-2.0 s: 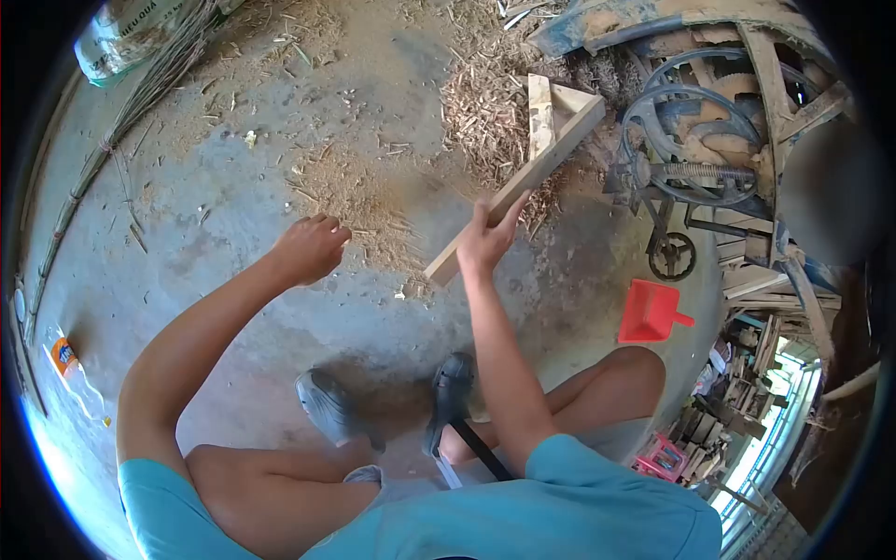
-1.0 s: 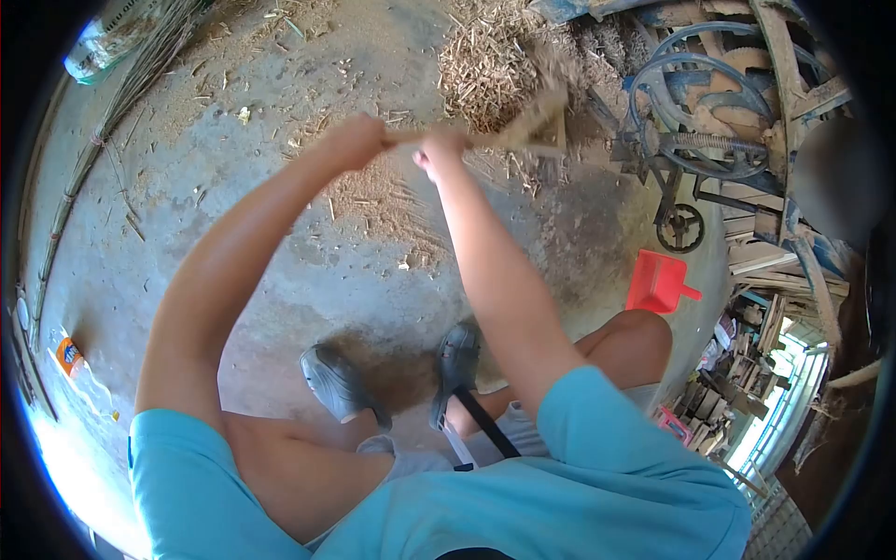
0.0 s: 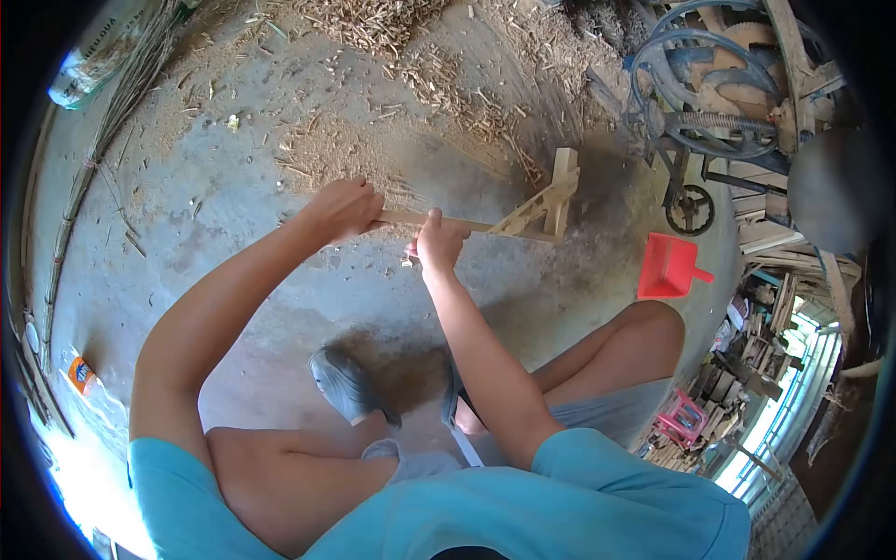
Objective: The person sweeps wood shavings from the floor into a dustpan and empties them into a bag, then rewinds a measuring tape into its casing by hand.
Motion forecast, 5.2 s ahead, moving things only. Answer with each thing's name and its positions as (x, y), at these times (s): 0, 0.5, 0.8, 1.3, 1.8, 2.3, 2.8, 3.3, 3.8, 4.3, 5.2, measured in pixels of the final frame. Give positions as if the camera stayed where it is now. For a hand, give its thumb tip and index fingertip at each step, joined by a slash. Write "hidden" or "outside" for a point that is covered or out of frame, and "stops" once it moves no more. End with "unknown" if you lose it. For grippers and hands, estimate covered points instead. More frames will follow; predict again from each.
wooden scraper with triangular head: (497, 228) (422, 77) (438, 83) (554, 207) (465, 103) (438, 72) (508, 159) (433, 74) (490, 208) (486, 324) (425, 517)
left hand: (382, 218)/(362, 210) (305, 153)/(285, 147) (333, 163)/(314, 158) (464, 174)/(455, 168) (336, 116)/(328, 113) (343, 162)/(320, 164) (388, 155)/(370, 145) (311, 136)/(290, 134) (334, 316)/(312, 309) (386, 488)/(363, 479) outside
right hand: (433, 209)/(451, 229) (346, 107)/(388, 110) (362, 110)/(391, 119) (508, 178)/(505, 197) (389, 94)/(413, 118) (363, 107)/(388, 111) (444, 139)/(442, 154) (356, 85)/(363, 108) (390, 253)/(398, 264) (412, 396)/(420, 410) (610, 460)/(612, 456)

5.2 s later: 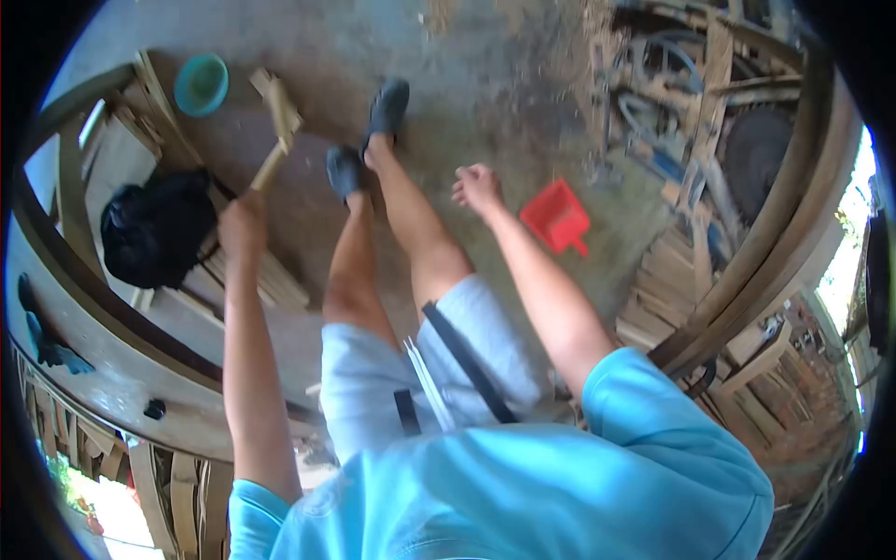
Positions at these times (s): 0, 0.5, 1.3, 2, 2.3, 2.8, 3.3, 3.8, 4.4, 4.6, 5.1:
wooden scraper with triangular head: (280, 147) (252, 183) (263, 176) (263, 176) (263, 176) (263, 176) hidden hidden hidden hidden hidden
red plastic dustpan: (556, 217) (556, 217) (533, 211) (334, 140) (290, 39) outside hidden outside outside outside outside
left hand: (259, 198)/(253, 205) (233, 260)/(225, 255) (359, 198)/(349, 184) (374, 222)/(346, 216) (347, 137)/(309, 137) outside unknown
right hand: (458, 173)/(459, 180) (522, 245)/(527, 246) (526, 218)/(531, 222) (322, 120)/(340, 133) (288, 15)/(307, 33) outside unknown

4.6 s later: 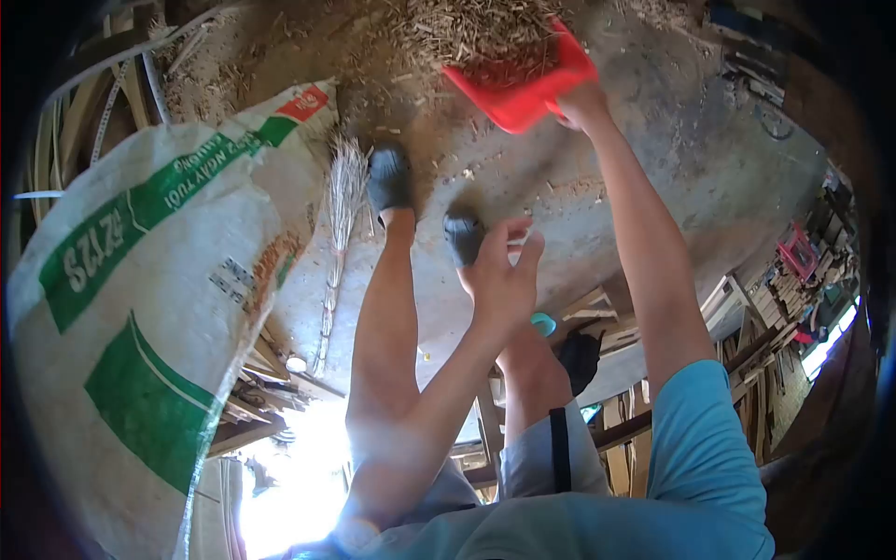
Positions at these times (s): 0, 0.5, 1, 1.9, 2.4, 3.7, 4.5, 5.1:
red plastic dustpan: (521, 81) outside (474, 33) hidden hidden hidden outside outside
white and green woven sack: (154, 294) (154, 294) (154, 294) (94, 390) (123, 456) (123, 477) hidden hidden
left hand: (534, 235)/(525, 225) (435, 201)/(437, 196) (402, 244)/(407, 234) outside/(175, 549) outside outside/(179, 549) unknown
right hand: (547, 96)/(547, 93) outside/(492, 5) (500, 83)/(490, 94) unknown

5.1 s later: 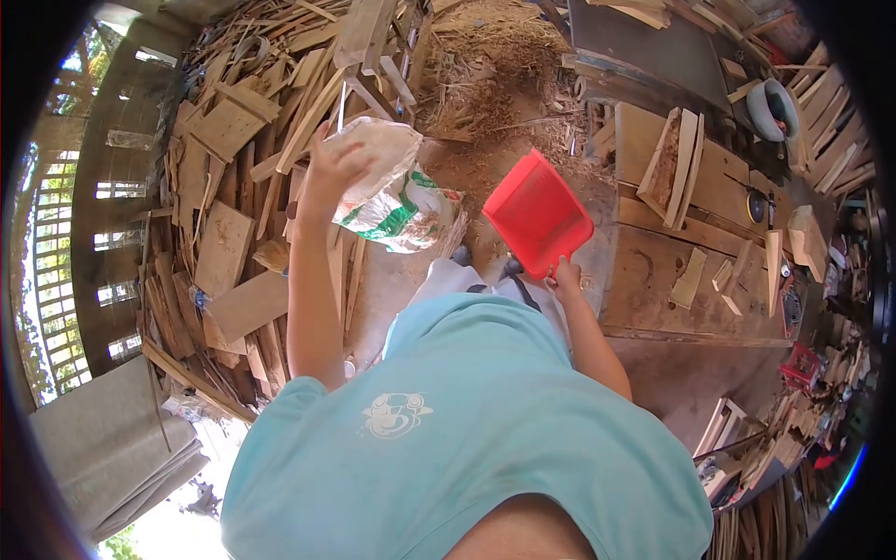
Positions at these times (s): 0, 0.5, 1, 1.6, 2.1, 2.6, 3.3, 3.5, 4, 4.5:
red plastic dustpan: (538, 213) (528, 203) (534, 223) (540, 247) (531, 215) (529, 208) (525, 205) (539, 190) (542, 174) (541, 146)
long thin dark wooden strip: hidden hidden hidden hidden hidden hidden hidden (480, 113) (507, 127) (507, 129)
left hand: (334, 133)/(340, 126) (451, 512)/(390, 413) outside (446, 128)/(430, 102) (466, 80)/(456, 49) (463, 108)/(456, 89) (474, 164)/(471, 168) (490, 141)/(485, 139) (501, 132)/(502, 124) (493, 143)/(495, 139)
right hand: (562, 253)/(555, 260) (559, 239)/(556, 246) (563, 239)/(561, 246) (564, 245)/(563, 251) (562, 248)/(562, 253) (556, 244)/(551, 252) (541, 226)/(537, 226) (553, 208)/(550, 209) (555, 191)/(552, 194) (555, 155)/(553, 159)

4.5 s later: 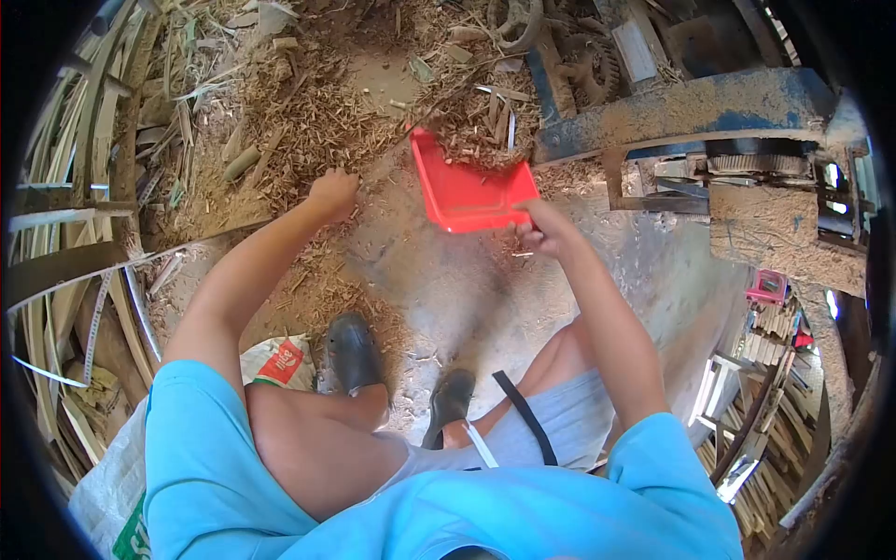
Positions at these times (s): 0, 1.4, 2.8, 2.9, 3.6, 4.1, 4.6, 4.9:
red plastic dustpan: (473, 185) (470, 114) (444, 376) (450, 425) hidden hidden hidden hidden
white and green woven sack: (126, 469) (126, 469) (126, 469) (126, 469) outside outside outside outside
long thin dark wooden strip: (371, 158) (334, 143) hidden hidden hidden hidden hidden hidden
left hand: (345, 201)/(347, 187) (305, 172)/(302, 167) (357, 455)/(337, 441) (376, 547)/(348, 523) unknown
right hand: (518, 206)/(510, 213) (506, 110)/(492, 104) (526, 395)/(510, 370) (555, 446)/(536, 398) unknown

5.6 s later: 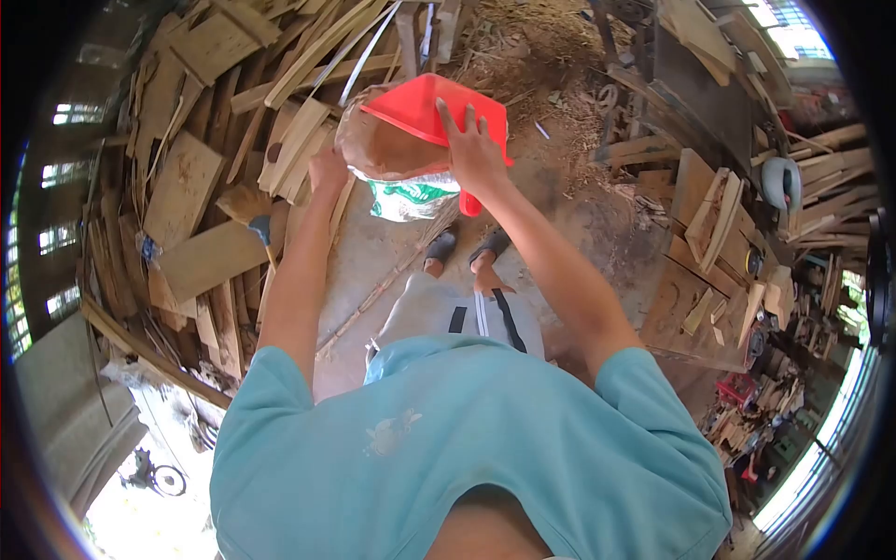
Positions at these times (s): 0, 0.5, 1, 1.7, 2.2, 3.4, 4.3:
red plastic dustpan: (441, 119) (567, 156) (608, 212) (659, 173) (695, 102) (529, 139) (518, 90)
white and green woven sack: (399, 168) (406, 141) stops
left hand: (338, 148)/(335, 156) (347, 143)/(338, 149) (415, 173)/(378, 158) (458, 221)/(432, 199) (495, 146)/(466, 122) outside outside
right hand: (457, 147)/(446, 101) (575, 199)/(577, 194) (610, 239)/(609, 236) (652, 205)/(678, 201) (669, 147)/(708, 135) (534, 150)/(532, 151) (522, 90)/(521, 92)

